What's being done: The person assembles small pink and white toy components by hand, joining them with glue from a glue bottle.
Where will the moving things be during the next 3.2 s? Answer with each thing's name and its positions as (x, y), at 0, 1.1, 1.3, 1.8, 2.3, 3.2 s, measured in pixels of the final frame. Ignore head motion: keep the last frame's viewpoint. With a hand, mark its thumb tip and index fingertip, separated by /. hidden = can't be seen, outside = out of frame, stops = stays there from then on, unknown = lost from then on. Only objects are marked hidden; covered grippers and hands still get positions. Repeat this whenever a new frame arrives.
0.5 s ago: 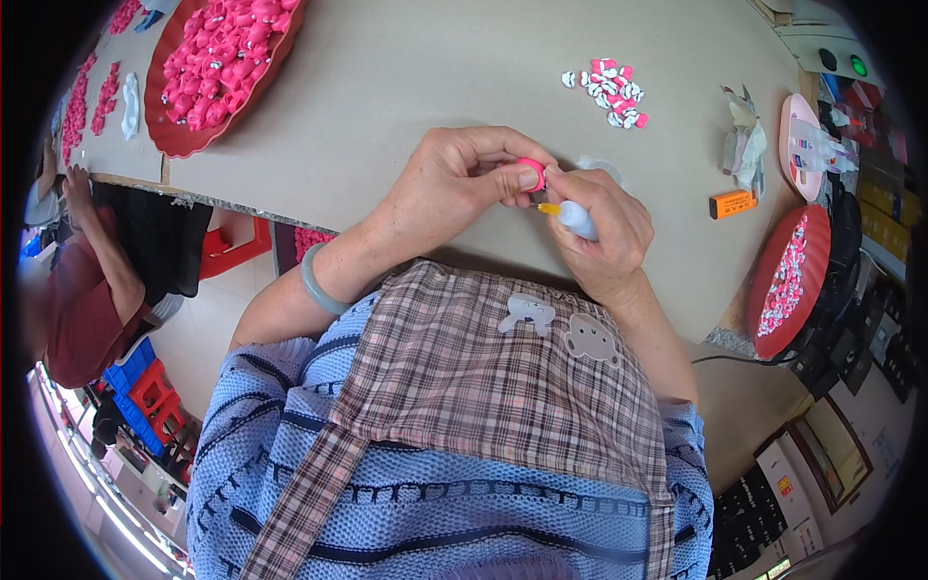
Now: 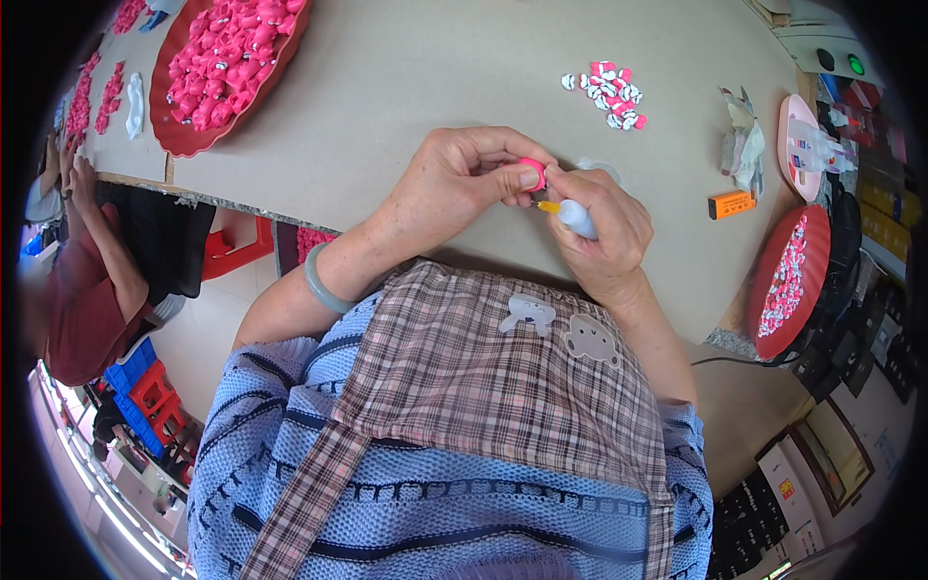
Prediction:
small pink toy figure: (532, 175) (510, 145) (508, 141) (486, 138) (506, 138) (502, 147)
white glue bottle with yellow nozzle: (573, 216) (609, 196) (604, 193) (598, 188) (594, 186) (590, 185)
left hand: (538, 176)/(551, 166) (487, 132)/(529, 114) (475, 105)/(530, 107) (467, 104)/(538, 108) (480, 109)/(532, 117) (489, 117)/(523, 138)
right hand: (549, 194)/(558, 174) (574, 173)/(582, 156) (567, 172)/(578, 154) (563, 170)/(571, 154) stops

